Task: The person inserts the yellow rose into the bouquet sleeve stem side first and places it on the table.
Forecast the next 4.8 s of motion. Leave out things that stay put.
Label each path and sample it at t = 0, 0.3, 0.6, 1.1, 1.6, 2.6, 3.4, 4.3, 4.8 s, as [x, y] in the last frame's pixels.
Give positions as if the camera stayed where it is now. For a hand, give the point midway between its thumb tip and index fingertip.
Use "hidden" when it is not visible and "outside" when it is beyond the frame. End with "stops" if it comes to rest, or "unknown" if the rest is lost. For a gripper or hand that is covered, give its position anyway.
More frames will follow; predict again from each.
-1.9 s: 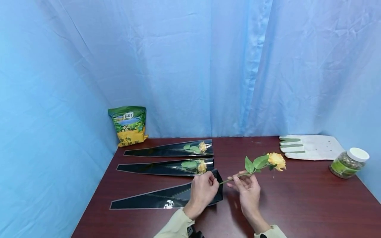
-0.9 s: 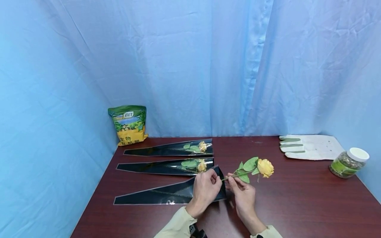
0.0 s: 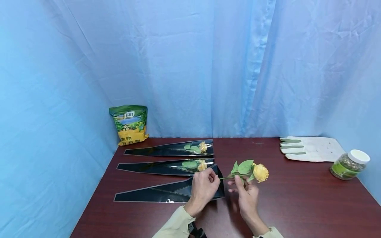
yellow rose: [246, 171] [240, 172] [236, 174] [237, 176] [233, 177] [231, 177] [229, 179] [232, 176] [233, 174]
black and clear bouquet sleeve: [179, 191] [179, 191] [179, 191] [180, 190] [180, 190] [180, 190] [183, 189] [187, 185] [187, 186]
left hand: [219, 177] [219, 177] [220, 177] [220, 177] [220, 176] [221, 176] [224, 179] [220, 169] [222, 180]
right hand: [238, 174] [233, 178] [230, 179] [234, 176] [231, 177] [232, 178] [227, 180] [233, 176] [234, 174]

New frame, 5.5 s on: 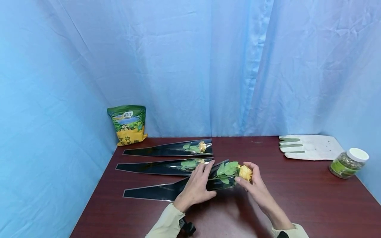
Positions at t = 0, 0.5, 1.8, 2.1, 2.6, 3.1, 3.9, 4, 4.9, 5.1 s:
yellow rose: [230, 171] [230, 172] [223, 179] [222, 179] [221, 178] [218, 179] [215, 179] [214, 179] [212, 179] [209, 180]
black and clear bouquet sleeve: [185, 186] [186, 187] [185, 188] [184, 187] [183, 187] [182, 188] [180, 188] [180, 188] [179, 190] [177, 189]
left hand: [218, 174] [220, 177] [223, 180] [223, 180] [222, 179] [222, 179] [219, 176] [219, 176] [211, 180] [207, 181]
right hand: [243, 169] [246, 170] [239, 177] [237, 178] [237, 178] [234, 178] [226, 180] [227, 180] [230, 183] [229, 185]

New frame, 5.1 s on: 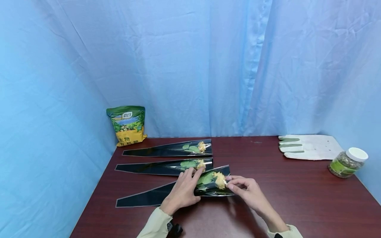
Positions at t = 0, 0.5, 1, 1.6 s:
yellow rose: [209, 180] [200, 188] [195, 188] [191, 188]
black and clear bouquet sleeve: [177, 190] [174, 192] [170, 192] [168, 191]
left hand: [206, 181] [195, 185] [186, 186] [182, 188]
right hand: [229, 185] [220, 196] [215, 196] [211, 195]

